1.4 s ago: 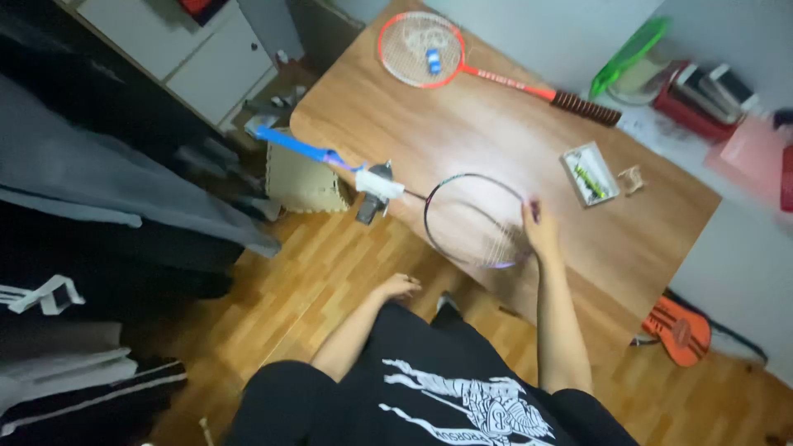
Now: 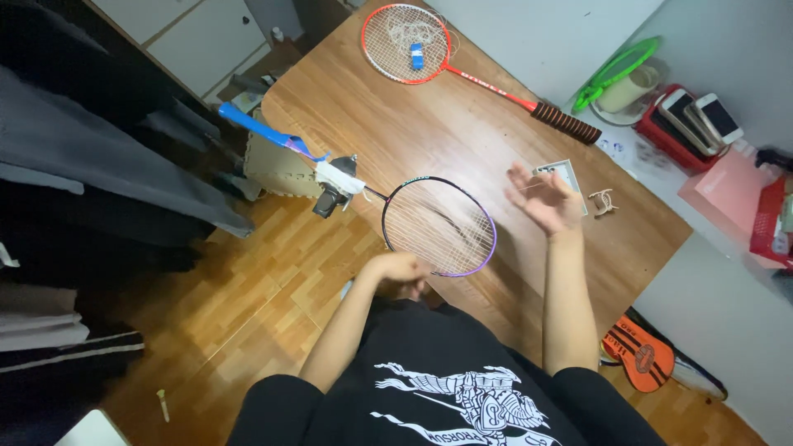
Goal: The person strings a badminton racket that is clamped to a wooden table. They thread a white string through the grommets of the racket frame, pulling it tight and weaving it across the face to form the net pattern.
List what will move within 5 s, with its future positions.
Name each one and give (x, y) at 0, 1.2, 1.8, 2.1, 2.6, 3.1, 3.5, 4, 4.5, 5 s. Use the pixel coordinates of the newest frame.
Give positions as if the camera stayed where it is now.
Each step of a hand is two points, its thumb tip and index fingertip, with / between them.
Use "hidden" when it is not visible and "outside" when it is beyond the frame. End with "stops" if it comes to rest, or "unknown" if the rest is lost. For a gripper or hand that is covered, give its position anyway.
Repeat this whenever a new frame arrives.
white racket string: (477, 229) (486, 177) (486, 193) (549, 159) (539, 139) (600, 151) (539, 167) (706, 127) (599, 162) (523, 165)
left hand: (429, 274)/(421, 289) (488, 165)/(484, 163) (472, 195)/(473, 183) (484, 193)/(481, 192) (553, 168)/(558, 166) (491, 192)/(494, 196) (549, 182)/(561, 180) (497, 208)/(488, 185) (452, 144)/(451, 121) (523, 179)/(546, 157)
right hand: (550, 178)/(542, 184) (467, 186)/(470, 187) (493, 177)/(492, 179) (589, 142)/(588, 146) (499, 175)/(497, 167) (643, 151)/(656, 146) (495, 187)/(497, 174) (692, 124)/(690, 135) (644, 165)/(637, 166) (473, 182)/(469, 184)

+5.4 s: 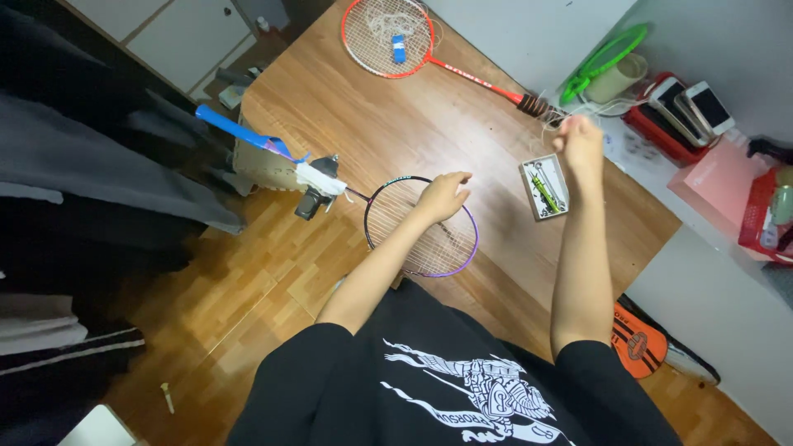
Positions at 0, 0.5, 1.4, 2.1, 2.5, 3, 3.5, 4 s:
white racket string: (560, 121) (519, 130) (485, 130) (548, 111) (521, 145) (534, 104) (505, 118) (527, 128)
left hand: (468, 188)/(469, 173) (485, 137)/(489, 142) (477, 115)/(484, 120) (481, 163)/(487, 174) (503, 155)/(518, 153) (468, 176)/(472, 181) (501, 108)/(507, 102) (473, 161)/(482, 152)
right hand: (574, 116)/(564, 131) (541, 151)/(540, 141) (490, 159)/(488, 142) (571, 94)/(580, 78) (496, 146)/(488, 150) (555, 91)/(541, 102) (512, 134)/(502, 147) (552, 112)/(550, 110)

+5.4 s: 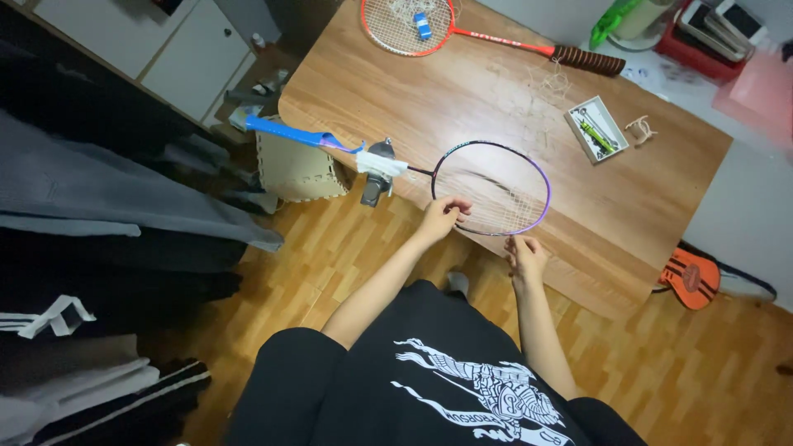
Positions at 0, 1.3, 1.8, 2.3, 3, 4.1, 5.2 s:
white racket string: (543, 105) (533, 109) (546, 100) (536, 101) (534, 106) (497, 258) (478, 281)
left hand: (459, 207)/(469, 204) (423, 228)/(432, 226) (462, 245)/(471, 245) (464, 243)/(473, 242) (469, 237)/(478, 238) (476, 237)/(483, 238) (469, 321)/(466, 325)
right hand: (514, 234)/(512, 236) (502, 238)/(498, 237) (502, 230)/(500, 234) (498, 227)/(496, 231) (490, 238)/(487, 236) (528, 266)/(522, 267) (500, 251)/(493, 255)

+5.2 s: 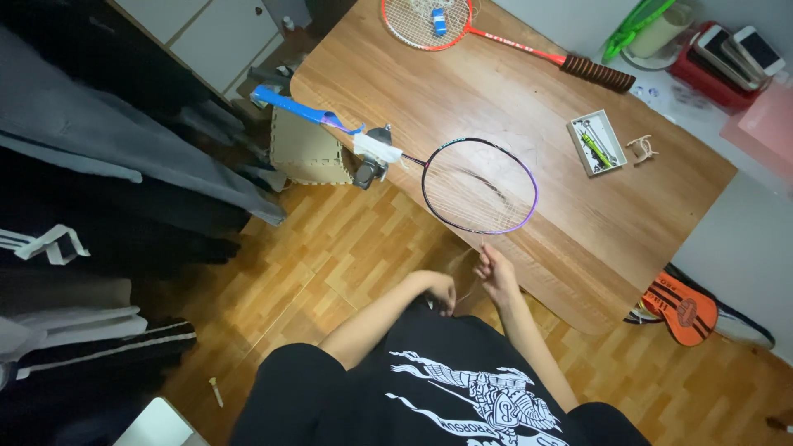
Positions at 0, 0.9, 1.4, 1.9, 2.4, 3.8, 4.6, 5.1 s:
white racket string: (463, 273) (459, 263) (465, 259) (474, 271) (451, 261) (481, 268) (505, 208) (617, 99)
left hand: (452, 313)/(448, 318) (451, 297)/(453, 289) (467, 270)/(461, 281) (465, 280)/(472, 268) (433, 274)/(434, 280) (481, 234)/(488, 242) (481, 238)/(484, 250) (482, 237)/(485, 248)
right hand: (488, 244)/(480, 247) (477, 260)/(472, 266) (471, 266)/(468, 247) (470, 309)/(475, 307) (488, 238)/(479, 239) (482, 290)/(482, 293) (525, 169)/(517, 174) (693, 26)/(676, 33)

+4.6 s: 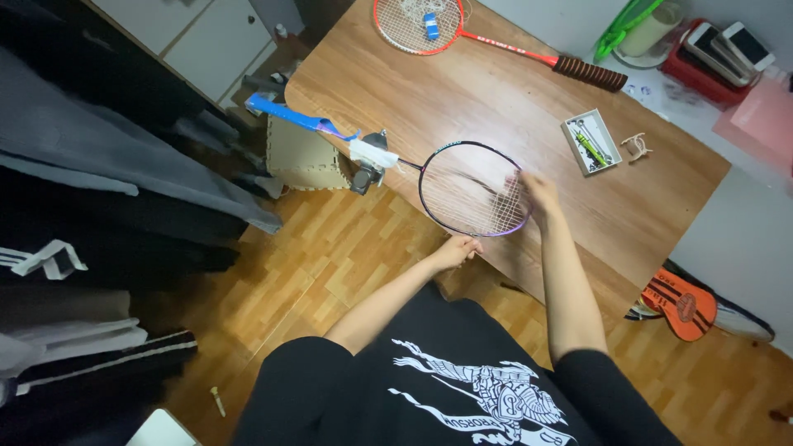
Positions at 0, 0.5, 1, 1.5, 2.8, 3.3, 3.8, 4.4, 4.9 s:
white racket string: (502, 211) (611, 102) (488, 251) (510, 236) (638, 151) (524, 229) (547, 179) (536, 209) (465, 257)
left hand: (478, 241)/(482, 253) (480, 240)/(482, 251) (474, 244)/(472, 251) (477, 244)/(478, 251) (471, 250)/(470, 258) (468, 251)/(467, 258) (465, 252)/(464, 259) (419, 311)/(425, 307) (383, 311)/(378, 305)
right hand: (521, 172)/(513, 177) (684, 29)/(667, 35) (477, 265)/(491, 261) (512, 211)/(505, 221) unknown

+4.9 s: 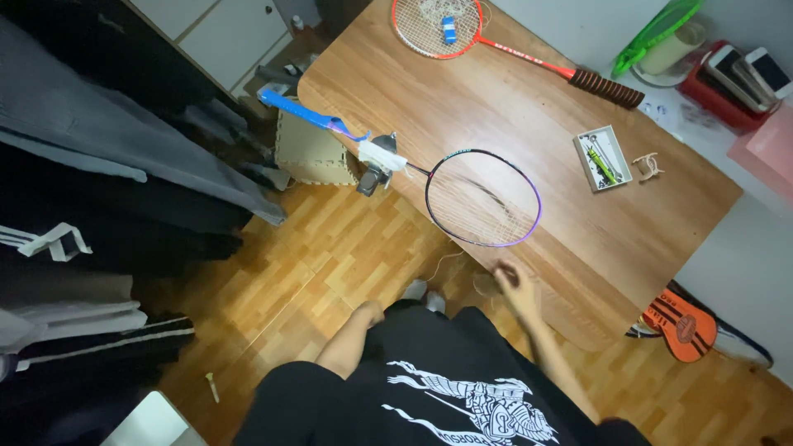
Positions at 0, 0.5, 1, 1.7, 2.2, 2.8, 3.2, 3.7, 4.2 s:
white racket string: (471, 270) (657, 143) (604, 121) (478, 282) (479, 263) (475, 304) (470, 284) (430, 292) (472, 280)
left hand: (385, 318)/(380, 312) (409, 317)/(416, 310) (391, 308)/(391, 303) (434, 287)/(436, 282) (476, 269)/(475, 278) (463, 308)/(465, 302) (467, 272)/(464, 284) (393, 282)/(389, 289) (472, 255)/(479, 258)
right hand: (501, 272)/(500, 262) (664, 223)/(646, 217) (476, 250)/(469, 251) (472, 306)/(470, 314) (481, 273)/(477, 258) (489, 313)/(489, 328) (488, 331)/(487, 329) (473, 287)/(467, 293) (470, 309)/(472, 315)

